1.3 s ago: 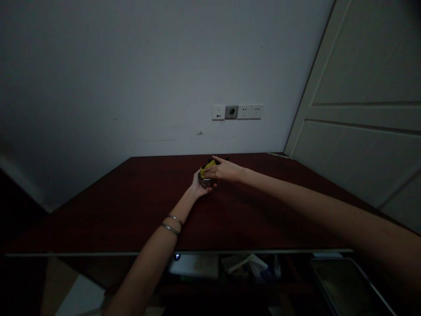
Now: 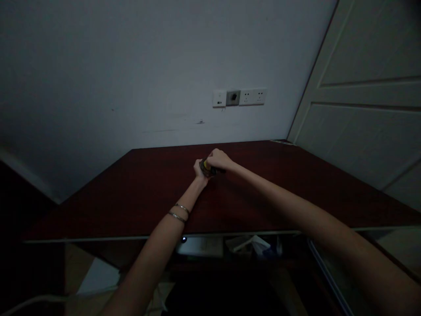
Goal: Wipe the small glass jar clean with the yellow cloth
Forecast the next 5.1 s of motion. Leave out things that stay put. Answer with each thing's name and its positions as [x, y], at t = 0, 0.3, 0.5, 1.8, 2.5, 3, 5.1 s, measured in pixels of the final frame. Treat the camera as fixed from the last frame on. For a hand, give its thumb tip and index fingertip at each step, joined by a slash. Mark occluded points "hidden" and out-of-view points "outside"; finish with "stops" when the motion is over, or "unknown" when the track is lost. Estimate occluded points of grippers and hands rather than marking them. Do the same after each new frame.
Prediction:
yellow cloth: [208, 166] [216, 156] [216, 148] hidden [215, 165] [234, 151] [215, 168]
left hand: [201, 160]/[208, 161] [203, 158]/[214, 159] [203, 157]/[215, 160] [208, 160]/[215, 164] [204, 157]/[208, 158] [206, 159]/[217, 160] [204, 162]/[211, 165]
right hand: [208, 162]/[209, 164] [223, 155]/[217, 151] [224, 153]/[214, 146] unknown

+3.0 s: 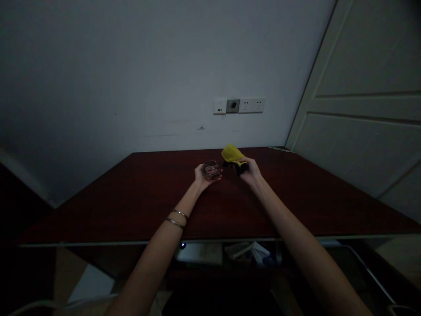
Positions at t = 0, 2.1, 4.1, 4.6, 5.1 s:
yellow cloth: [234, 157] [215, 173] [219, 173] [212, 164] [218, 169]
right hand: [238, 162]/[237, 155] [217, 190]/[207, 174] [235, 181]/[217, 178] [221, 175]/[208, 168] [228, 183]/[213, 172]

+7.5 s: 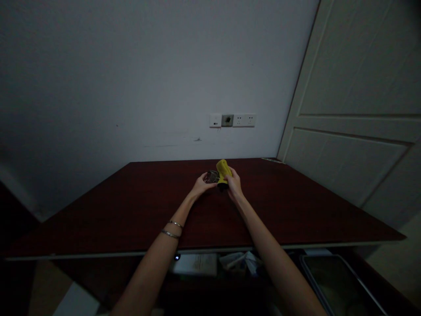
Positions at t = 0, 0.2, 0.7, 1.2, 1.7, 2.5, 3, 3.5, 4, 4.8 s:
yellow cloth: [223, 172] [221, 172] [212, 173] [212, 172] [214, 173] [213, 174] [216, 176] stops
right hand: [225, 175]/[225, 167] [222, 173]/[223, 166] [210, 177]/[211, 169] [209, 176]/[208, 168] [211, 173]/[210, 167] [211, 172]/[211, 166] [214, 174]/[213, 168] [215, 173]/[216, 169] [217, 172]/[216, 167] [217, 176]/[216, 164]

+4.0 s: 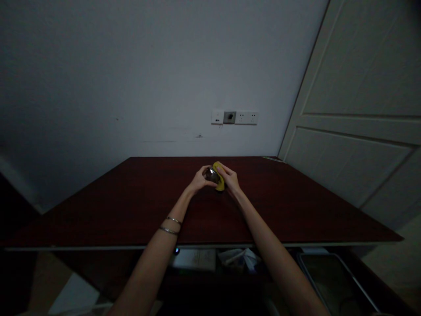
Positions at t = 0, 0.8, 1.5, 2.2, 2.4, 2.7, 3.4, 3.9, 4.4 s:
left hand: [216, 186]/[212, 167] [212, 177]/[212, 171] [210, 173]/[213, 176] [217, 183]/[213, 169] [217, 183]/[211, 167] [218, 186]/[213, 168] [214, 184]/[210, 167] stops
right hand: [218, 169]/[217, 164] [218, 173]/[217, 161] [213, 180]/[218, 160] [216, 172]/[218, 163] [218, 170]/[217, 163] [220, 168]/[219, 163] [213, 168]/[212, 163] stops

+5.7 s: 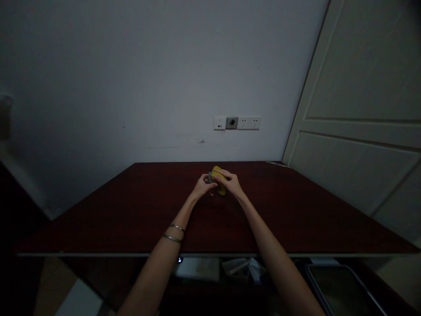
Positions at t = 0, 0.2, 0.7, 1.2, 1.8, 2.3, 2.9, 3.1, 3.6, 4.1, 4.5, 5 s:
left hand: [217, 184]/[211, 177] [218, 185]/[210, 178] [218, 187]/[211, 179] [219, 188]/[213, 179] [210, 176]/[215, 182] [217, 186]/[217, 178] [218, 189]/[212, 174] [221, 192]/[215, 174] [222, 194]/[217, 176] [221, 188]/[214, 175] [220, 188]/[213, 173] [219, 185]/[212, 174]

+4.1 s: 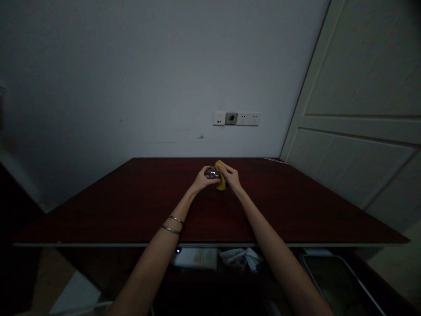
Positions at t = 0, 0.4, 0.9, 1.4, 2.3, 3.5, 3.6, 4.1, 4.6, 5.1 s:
left hand: [220, 181]/[214, 168] [219, 180]/[212, 167] [218, 178]/[211, 168] [220, 182]/[211, 171] [220, 182]/[212, 171] [214, 173]/[213, 171] [214, 173]/[213, 170] [218, 183]/[213, 165] stops
right hand: [220, 167]/[219, 162] [219, 168]/[218, 162] [216, 172]/[215, 165] [218, 169]/[218, 164] [218, 171]/[217, 165] [212, 181]/[216, 160] [213, 181]/[217, 160] [216, 172]/[220, 161] stops

